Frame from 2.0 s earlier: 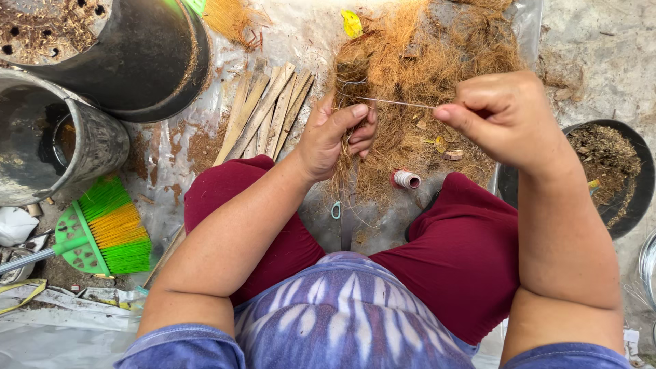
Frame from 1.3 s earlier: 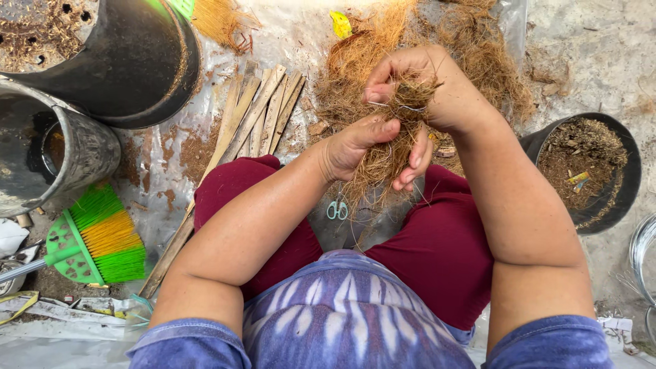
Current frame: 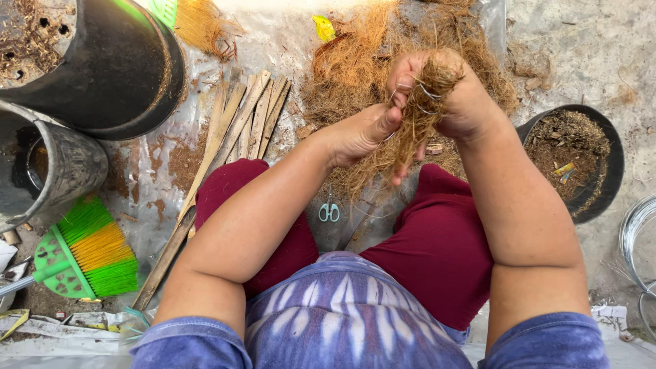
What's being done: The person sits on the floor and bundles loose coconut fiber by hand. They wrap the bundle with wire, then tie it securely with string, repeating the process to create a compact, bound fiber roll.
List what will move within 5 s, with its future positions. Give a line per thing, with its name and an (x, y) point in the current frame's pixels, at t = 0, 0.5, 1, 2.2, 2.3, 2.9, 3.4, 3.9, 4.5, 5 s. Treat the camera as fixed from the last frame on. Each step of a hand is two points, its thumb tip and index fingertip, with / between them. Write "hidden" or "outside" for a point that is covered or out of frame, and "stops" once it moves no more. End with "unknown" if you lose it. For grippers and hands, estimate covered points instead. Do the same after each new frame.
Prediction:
coconut fiber roll on a stick: (418, 118) (410, 93) (377, 84) (387, 93) (388, 87) (354, 89) (382, 113) (384, 101) (372, 89) (378, 116)
white string: (422, 90) (422, 57) (392, 56) (412, 68) (409, 64) (371, 81) (389, 102) (392, 85) (382, 82) (391, 106)
left hand: (378, 120)/(409, 147) (382, 96)/(395, 77) (365, 86)/(379, 66) (350, 82)/(381, 70) (358, 101)/(371, 53) (363, 95)/(367, 70) (361, 109)/(383, 152) (362, 93)/(393, 94) (362, 96)/(374, 91) (364, 102)/(384, 142)
right hand: (403, 79)/(405, 93) (436, 44)/(417, 56) (412, 53)/(414, 69) (416, 71)/(416, 72) (411, 70)/(418, 74) (389, 95)/(397, 94) (399, 112)/(380, 83) (396, 96)/(388, 56) (396, 102)/(409, 104) (385, 121)/(399, 103)

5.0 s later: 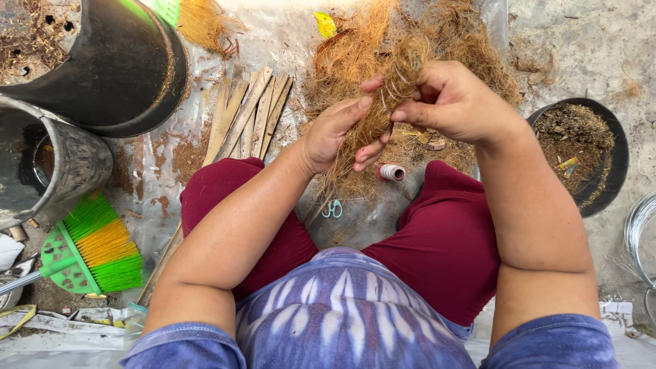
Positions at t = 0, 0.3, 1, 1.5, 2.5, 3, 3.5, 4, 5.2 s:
coconut fiber roll on a stick: (381, 108) (390, 81) (372, 76) (396, 81) (381, 101) (369, 70) (382, 98) (390, 65) (374, 71)
white string: (395, 97) (401, 73) (380, 67) (410, 73) (384, 101) (374, 73) (392, 88) (392, 66) (378, 75)
left hand: (367, 94)/(388, 134) (355, 90)/(394, 92) (352, 76)/(370, 90) (373, 92)/(399, 97) (366, 90)/(390, 118) (362, 86)/(378, 79) (363, 88)/(388, 129) (370, 92)/(384, 80) (360, 89)/(381, 85)
right hand: (388, 113)/(403, 94) (391, 88)/(401, 75) (390, 78)/(401, 79) (395, 92)/(409, 75) (393, 110)/(382, 82) (389, 84)/(402, 81) (396, 106)/(375, 69) (386, 86)/(411, 70) (389, 86)/(402, 80)

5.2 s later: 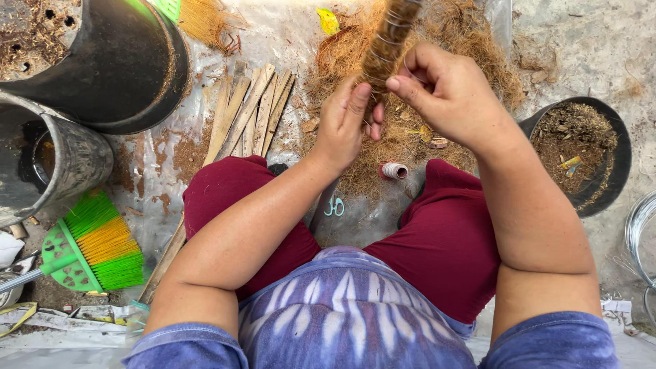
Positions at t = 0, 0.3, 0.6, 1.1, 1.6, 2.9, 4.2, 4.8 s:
coconut fiber roll on a stick: (377, 70) (364, 69) (367, 65) (396, 92) (383, 66) (366, 66) (355, 66) (383, 86)
white string: (381, 74) (374, 78) (381, 72) (403, 90) (390, 74) (376, 83) (374, 78) (385, 92)
left hand: (363, 89)/(384, 84) (350, 76)/(373, 79) (353, 71)/(374, 77) (377, 85)/(398, 128) (365, 86)/(382, 92) (351, 75)/(373, 95) (341, 71)/(357, 79) (366, 84)/(378, 130)
right hand: (392, 86)/(405, 79) (390, 94)/(404, 100) (400, 86)/(411, 94) (404, 105)/(406, 91) (395, 87)/(409, 83) (394, 103)/(418, 115) (388, 89)/(404, 93) (389, 99)/(377, 76)

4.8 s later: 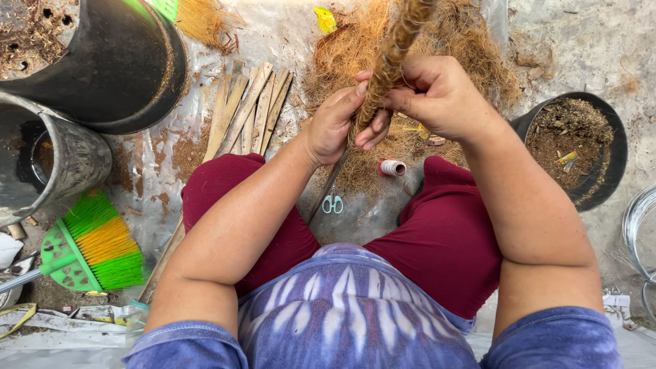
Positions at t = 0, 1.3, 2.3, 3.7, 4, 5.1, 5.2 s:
coconut fiber roll on a stick: (381, 82) (356, 75) (288, 88) (299, 79) (313, 79) (311, 70) (310, 72)
white string: (383, 88) (366, 98) (331, 98) (327, 118) (338, 113) stops
left hand: (364, 81)/(377, 127) (349, 85)/(369, 92) (308, 108)/(311, 98) (315, 119)/(321, 109) (323, 114)/(329, 101) (321, 111)/(324, 97) (324, 109)/(325, 93)
right hand: (387, 96)/(375, 72) (375, 101)/(400, 105) (391, 50)/(376, 64) (455, 129)/(457, 117) (370, 101)/(374, 81) (394, 60)/(402, 59) (405, 53)/(404, 50)

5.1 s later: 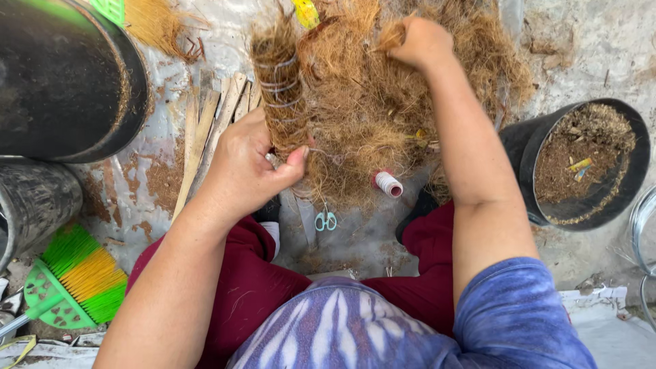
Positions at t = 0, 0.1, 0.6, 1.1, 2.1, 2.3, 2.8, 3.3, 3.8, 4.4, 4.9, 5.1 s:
coconut fiber roll on a stick: (285, 108) (284, 111) (274, 103) (276, 110) (295, 184) (296, 174) (288, 151) (293, 110) (295, 103) (298, 105) (339, 123) (334, 126)
white string: (320, 153) (321, 153) (315, 147) (318, 157) (313, 224) (317, 217) (312, 199) (310, 152) (316, 138) (318, 121) (346, 101) (340, 96)
loose clump of coconut fiber: (398, 46) (403, 43) (417, 43) (439, 38) (354, 124) (381, 62) (426, 53) (365, 65) (346, 100) (341, 102) (427, 96) (421, 97)
left hand: (301, 154)/(303, 138) (303, 153)/(304, 134) (293, 150)/(292, 134) (298, 158)/(300, 142) (305, 226)/(316, 213) (303, 219)/(312, 206) (300, 201)/(308, 187) (305, 156)/(313, 145) (307, 137)/(309, 128) (307, 126)/(314, 101) (346, 146)/(348, 131) (342, 149)/(348, 137)
right hand: (388, 49)/(397, 46) (400, 42)/(398, 37) (418, 32)/(415, 25) (444, 31)/(437, 27) (366, 124)/(361, 118) (384, 68)/(391, 49) (437, 14)/(438, 8) (375, 54)/(377, 39) (343, 95)/(346, 50) (332, 107)/(325, 80) (430, 98)/(423, 79) (430, 93)/(425, 67)

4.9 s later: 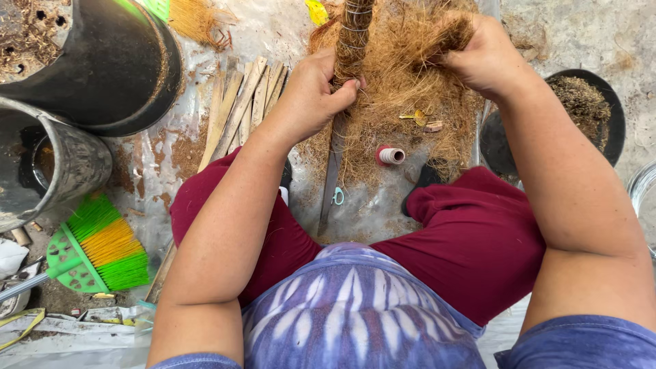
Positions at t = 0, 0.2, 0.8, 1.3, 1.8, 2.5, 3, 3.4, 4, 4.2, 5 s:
coconut fiber roll on a stick: (348, 67) (345, 68) (315, 53) (300, 55) (316, 55) (329, 68) (334, 66) (339, 65) (348, 76) (345, 76) (331, 79)
white string: (354, 56) (352, 50) (321, 23) (305, 26) hidden hidden (330, 37) (337, 35) (337, 55) stops
loose clump of coconut fiber: (420, 51) (415, 54) (489, 33) (482, 80) (363, 177) (328, 124) (333, 125) (337, 123) (342, 110) (342, 110) (345, 115)
left hand: (355, 85)/(356, 76) (352, 87)/(356, 79) (324, 67)/(321, 49) (311, 60)/(301, 60) (329, 67)/(329, 67) (339, 69)/(336, 61) (344, 77)/(341, 67) (351, 80)/(355, 61) (334, 125)/(312, 96) (339, 117)/(301, 92) (330, 99)/(331, 88)
right hand: (423, 53)/(416, 37) (422, 48)/(417, 27) (519, 46)/(526, 26) (507, 83)/(504, 61) (383, 170)/(358, 164) (341, 133)/(346, 102) (338, 119)/(340, 89) (340, 119)/(337, 94) (345, 105)/(348, 88) (343, 107)/(346, 88) (352, 113)/(349, 87)

